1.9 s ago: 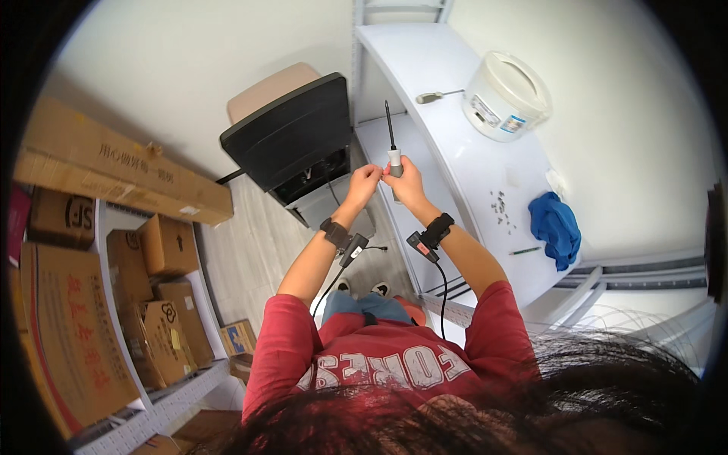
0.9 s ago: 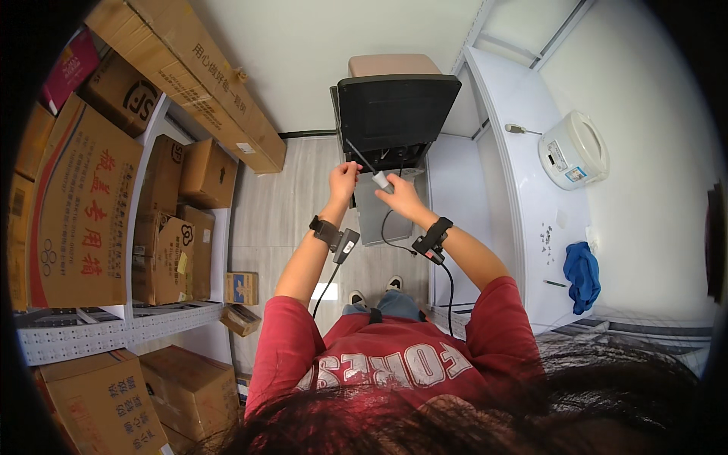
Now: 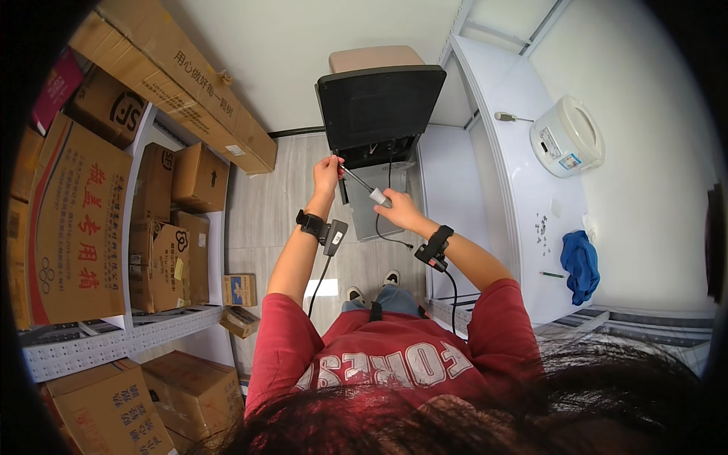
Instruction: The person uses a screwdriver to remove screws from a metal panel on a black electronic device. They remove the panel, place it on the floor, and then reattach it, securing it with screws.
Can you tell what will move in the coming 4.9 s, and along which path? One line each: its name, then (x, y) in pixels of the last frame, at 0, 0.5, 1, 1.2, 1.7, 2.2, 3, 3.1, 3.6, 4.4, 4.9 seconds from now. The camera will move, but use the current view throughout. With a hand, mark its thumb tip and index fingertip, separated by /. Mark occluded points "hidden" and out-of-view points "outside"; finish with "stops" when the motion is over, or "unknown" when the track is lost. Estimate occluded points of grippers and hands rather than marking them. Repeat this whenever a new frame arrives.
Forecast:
grey-handled screwdriver with black shaft: (377, 195) (380, 196) (382, 198) (383, 193) (383, 179) (373, 173) (367, 168) (369, 166) (369, 163) (368, 155) (365, 160)
grey metal panel with vent: (377, 209) (377, 209) (377, 209) (377, 209) (377, 209) (374, 199) (365, 202) (365, 201) (362, 200) stops
small silver screw: (340, 165) (344, 165) (349, 165) (347, 165) (342, 164) (338, 164) (335, 157) (337, 154) (337, 151) (335, 138) (329, 150)
left hand: (335, 154)/(343, 161) (338, 155)/(347, 161) (346, 155)/(353, 161) (349, 152)/(358, 160) (339, 166)/(345, 165) (350, 180)/(346, 177) (346, 173)/(342, 173) (347, 173)/(343, 173) (344, 174)/(340, 173) (342, 168)/(326, 160) (343, 173)/(334, 169)
right hand: (376, 207)/(384, 201) (378, 208)/(385, 201) (378, 207)/(387, 203) (380, 203)/(388, 200) (378, 188)/(383, 181) (372, 178)/(370, 169) (370, 170)/(369, 165) (371, 169)/(371, 164) (370, 165)/(370, 161) (363, 158)/(368, 154) (364, 163)/(364, 158)

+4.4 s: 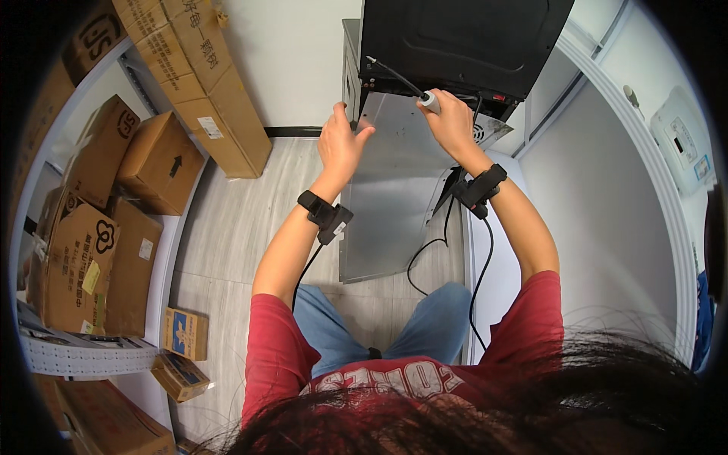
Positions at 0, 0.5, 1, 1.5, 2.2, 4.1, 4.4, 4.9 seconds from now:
grey-handled screwdriver with black shaft: (429, 101) (420, 113) (426, 122) (440, 127) (448, 120) (434, 113) (432, 125) (444, 117)
grey metal panel with vent: (394, 182) (402, 190) (397, 197) (392, 201) (405, 196) (397, 189) (399, 195) (411, 195)
small silver screw: (370, 58) (353, 83) (357, 94) (379, 94) (382, 91) hidden (361, 106) (367, 96)
left hand: (371, 130)/(343, 107) (371, 141)/(356, 130) (375, 145)/(364, 145) (372, 146)/(361, 147) (378, 143)/(364, 141) (365, 136)/(346, 136) (366, 141)/(348, 142) (376, 137)/(355, 138)
right hand: (420, 103)/(428, 100) (419, 117)/(420, 109) (426, 128)/(425, 118) (445, 135)/(443, 123) (451, 126)/(452, 117) (442, 119)/(444, 116) (440, 129)/(443, 122) (451, 123)/(454, 117)

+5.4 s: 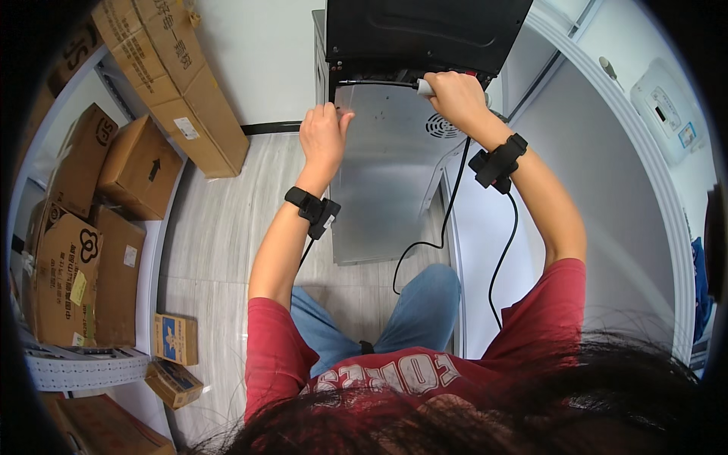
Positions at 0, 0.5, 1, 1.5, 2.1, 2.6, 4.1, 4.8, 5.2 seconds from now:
grey-handled screwdriver with black shaft: (424, 88) (433, 89) (433, 94) (435, 86) (423, 83) (423, 85) (422, 80) (424, 76) (423, 70)
grey metal panel with vent: (388, 171) (387, 167) (383, 174) (378, 169) (371, 170) (378, 171) (382, 168) (382, 165) (380, 160)
left hand: (353, 115)/(335, 116) (354, 115)/(339, 117) (359, 121)/(348, 124) (354, 112)/(340, 116) (348, 107)/(320, 108) (352, 111)/(324, 114) (354, 107)/(328, 112) (354, 105)/(329, 109) (353, 99)/(326, 104)
right hand: (432, 93)/(434, 89) (435, 96)/(436, 91) (436, 100)/(439, 95) (439, 91)/(436, 86) (434, 88)/(430, 84) (433, 88)/(430, 84) (432, 82)/(429, 79) (432, 79)/(429, 75) (432, 74)/(428, 69)

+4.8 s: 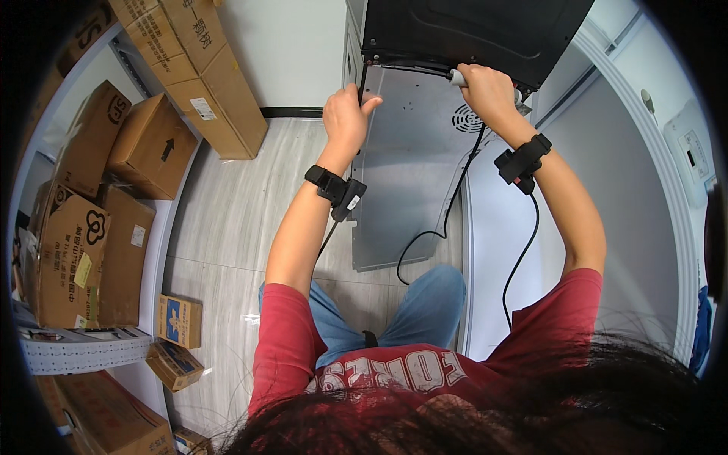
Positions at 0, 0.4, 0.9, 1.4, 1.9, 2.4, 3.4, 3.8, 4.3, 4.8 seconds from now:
grey-handled screwdriver with black shaft: (457, 77) (457, 71) (456, 72) (457, 71) (453, 93) (440, 122) (416, 127) (406, 129) (409, 128) (412, 124)
left hand: (381, 100)/(354, 102) (381, 94)/(351, 97) (381, 93)/(350, 99) (380, 90)/(351, 98) (378, 89)/(351, 98) (378, 90)/(357, 96) (382, 85)/(360, 92) (383, 83)/(358, 92) (387, 83)/(363, 91) (388, 82)/(365, 91)
right hand: (465, 81)/(463, 77) (466, 76)/(462, 71) (465, 75)/(459, 66) (462, 76)/(460, 69) (452, 99)/(458, 82) (435, 134)/(448, 131) (405, 136)/(422, 138) (391, 137)/(408, 151) (394, 137)/(412, 141) (402, 144)/(421, 123)

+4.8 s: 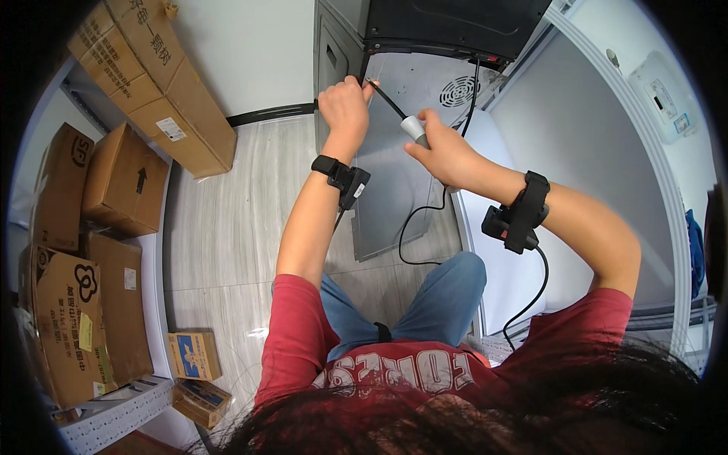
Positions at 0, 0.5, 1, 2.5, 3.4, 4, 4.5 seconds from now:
grey-handled screwdriver with black shaft: (413, 127) (417, 123) (415, 111) (414, 111) (412, 107) (407, 109) (410, 102)
right hand: (407, 149)/(419, 124) (428, 157)/(435, 126) (438, 139)/(439, 119) (436, 148)/(438, 121) (445, 137)/(435, 120) (426, 142)/(436, 120) (435, 134)/(446, 113)

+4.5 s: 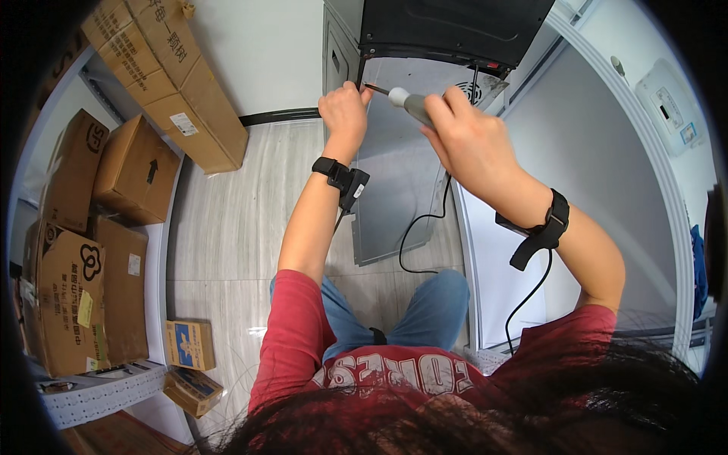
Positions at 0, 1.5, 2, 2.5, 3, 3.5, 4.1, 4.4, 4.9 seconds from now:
grey-handled screwdriver with black shaft: (402, 99) (402, 103) (404, 107) (393, 134) (400, 134) (427, 115) (432, 107) stops
left hand: (373, 88)/(352, 99) (390, 115)/(389, 86) (402, 122)/(405, 96) (392, 142)/(396, 125) (400, 140)/(402, 114) (426, 126)/(432, 82) (429, 120)/(431, 76) stops
right hand: (426, 130)/(435, 109) (415, 132)/(432, 118) (417, 139)/(429, 118) (407, 162)/(419, 134) (489, 101)/(489, 89) (491, 94)/(495, 82) (487, 80)/(493, 75) (486, 80)/(491, 73) (490, 83)/(501, 74)

